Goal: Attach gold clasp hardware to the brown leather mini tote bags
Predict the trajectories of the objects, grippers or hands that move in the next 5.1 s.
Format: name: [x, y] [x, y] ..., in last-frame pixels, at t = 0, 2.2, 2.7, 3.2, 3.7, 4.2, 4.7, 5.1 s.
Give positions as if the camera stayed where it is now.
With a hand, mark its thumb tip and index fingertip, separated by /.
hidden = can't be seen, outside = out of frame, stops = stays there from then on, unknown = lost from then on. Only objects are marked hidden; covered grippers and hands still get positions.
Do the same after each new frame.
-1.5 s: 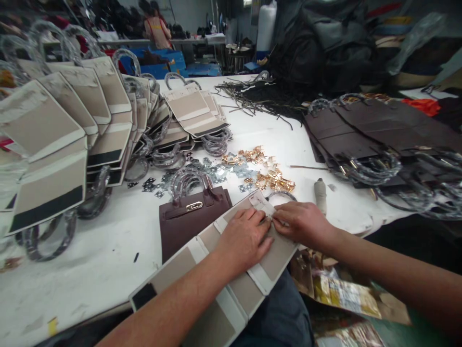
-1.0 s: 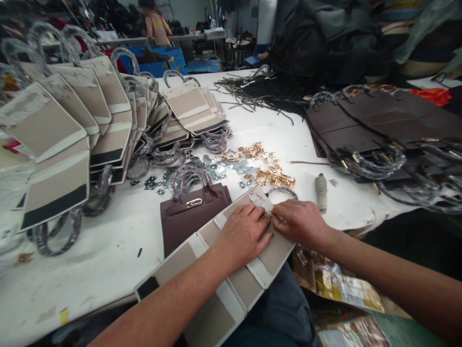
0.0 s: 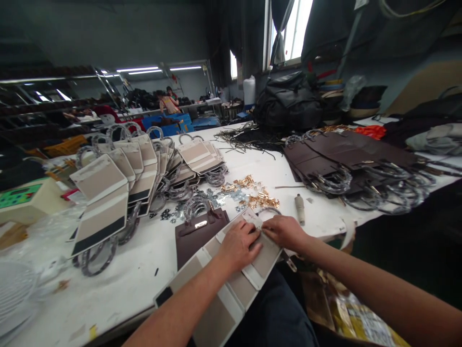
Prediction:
beige-lined unfolded tote bag: [222, 278] hidden [186, 161] [189, 159] stops
brown leather mini tote bag: [199, 238] [199, 238] [199, 238] [199, 238] [208, 258] [209, 261] [209, 267] [201, 266]
gold clasp: hidden hidden hidden hidden hidden [243, 201] [214, 224] [205, 233]
left hand: [262, 244]/[263, 234] [173, 263]/[170, 252] unknown

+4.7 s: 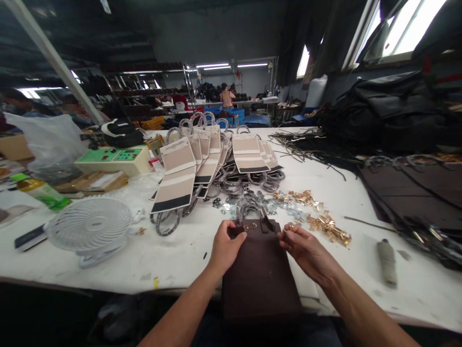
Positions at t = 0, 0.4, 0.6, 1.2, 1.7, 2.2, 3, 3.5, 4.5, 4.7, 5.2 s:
brown leather mini tote bag: [258, 273] [256, 274] [257, 273] [262, 280] [265, 280] [264, 280] [263, 278] [261, 276] [256, 266] stops
gold clasp: [281, 234] [268, 239] [270, 237] [258, 227] [250, 227] [246, 227] [248, 230] [242, 228] [240, 260] stops
left hand: [242, 232]/[235, 230] [232, 226]/[238, 223] [231, 226]/[245, 229] [226, 227]/[245, 233] [225, 227]/[243, 229] [226, 227]/[244, 231] [226, 227]/[240, 228] [224, 226]/[239, 227] [240, 273]/[241, 257] [241, 266]/[241, 263] [244, 265]/[245, 265]
right hand: [288, 232]/[286, 229] [266, 244]/[266, 238] [267, 241]/[268, 239] [259, 228]/[260, 227] [252, 226]/[254, 226] [251, 228]/[248, 230] [253, 232]/[249, 233] [253, 231]/[243, 228] [243, 262]/[240, 259] [245, 260]/[240, 252] [244, 267]/[240, 256]

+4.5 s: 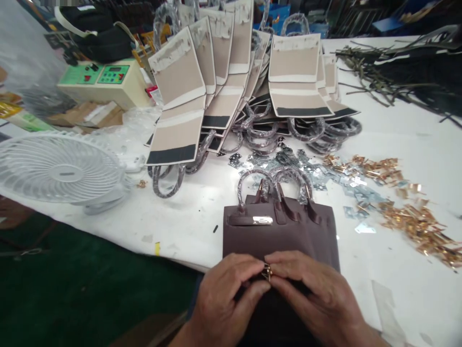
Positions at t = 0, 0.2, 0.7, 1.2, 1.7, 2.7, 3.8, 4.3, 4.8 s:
brown leather mini tote bag: [282, 249] [282, 249] [282, 249] [282, 249] [282, 249] [272, 268] [280, 282] [307, 292] [323, 308]
gold clasp: [267, 273] [272, 269] [274, 279] [299, 327] outside [291, 285] [328, 289] [392, 284] [414, 294]
left hand: [264, 287]/[271, 272] [267, 277]/[268, 273] [276, 289]/[278, 286] [293, 330]/[291, 336] outside [253, 229]/[236, 205] [256, 231]/[275, 220] [300, 261]/[314, 242] [348, 307]/[354, 258]
right hand: [273, 279]/[269, 274] [276, 276]/[270, 263] [274, 288]/[269, 272] [288, 329]/[292, 325] outside [289, 294]/[283, 284] [334, 300]/[326, 284] [406, 297]/[391, 282] [432, 311]/[416, 292]

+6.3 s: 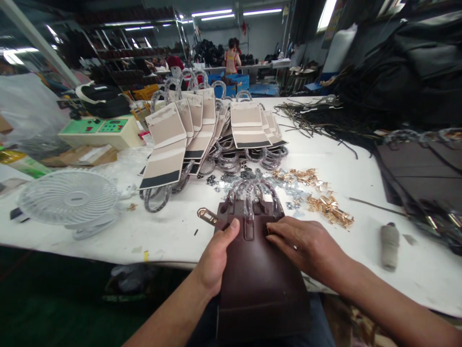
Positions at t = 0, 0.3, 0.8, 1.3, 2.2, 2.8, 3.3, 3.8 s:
brown leather mini tote bag: [260, 272] [263, 277] [261, 284] [261, 291] [260, 292] [266, 305] outside [269, 303]
gold clasp: [268, 229] [268, 233] [266, 240] [269, 245] [268, 251] [279, 275] [293, 333] [271, 262]
left hand: [240, 222]/[255, 215] [241, 226]/[255, 220] [245, 231]/[258, 224] [246, 235]/[262, 234] [245, 236]/[262, 241] [251, 277]/[266, 258] [257, 316]/[267, 280] [244, 254]/[245, 240]
right hand: [273, 238]/[265, 231] [271, 239]/[266, 234] [271, 246]/[267, 248] [273, 250]/[268, 249] [274, 259]/[265, 255] [279, 274]/[297, 209] [300, 344]/[290, 316] [278, 263]/[286, 265]

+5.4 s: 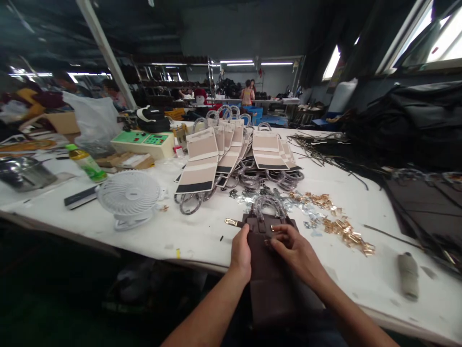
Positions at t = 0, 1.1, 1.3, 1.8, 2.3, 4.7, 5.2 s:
gold clasp: [272, 229] [257, 230] [259, 229] [261, 229] [259, 228] hidden [301, 243]
left hand: [248, 223]/[255, 225] [248, 229]/[258, 235] stops
right hand: [273, 236]/[272, 229] [258, 230]/[256, 228] [258, 229]/[257, 227] [260, 233]/[262, 230] [258, 231]/[258, 230] unknown

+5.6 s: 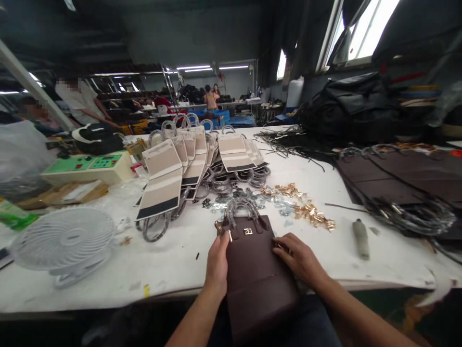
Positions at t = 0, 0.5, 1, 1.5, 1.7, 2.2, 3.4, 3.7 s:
brown leather mini tote bag: [258, 272] [253, 270] [254, 268] [256, 267] [259, 267] [259, 268] [270, 284] [274, 287]
gold clasp: [274, 243] [263, 235] [258, 238] [272, 222] [272, 225] [273, 226] [282, 232] [281, 232]
left hand: [228, 232]/[233, 230] [258, 218]/[265, 210] [273, 223]/[278, 212] [263, 231]/[254, 219] [260, 236]/[256, 219] [260, 235]/[255, 216] [272, 236]/[268, 227] [276, 238]/[276, 234]
right hand: [276, 248]/[273, 242] [265, 239]/[262, 235] [262, 241]/[255, 237] [273, 224]/[270, 223] [273, 226]/[271, 224] [276, 229]/[273, 228] [286, 238]/[282, 235] [287, 239]/[280, 231]

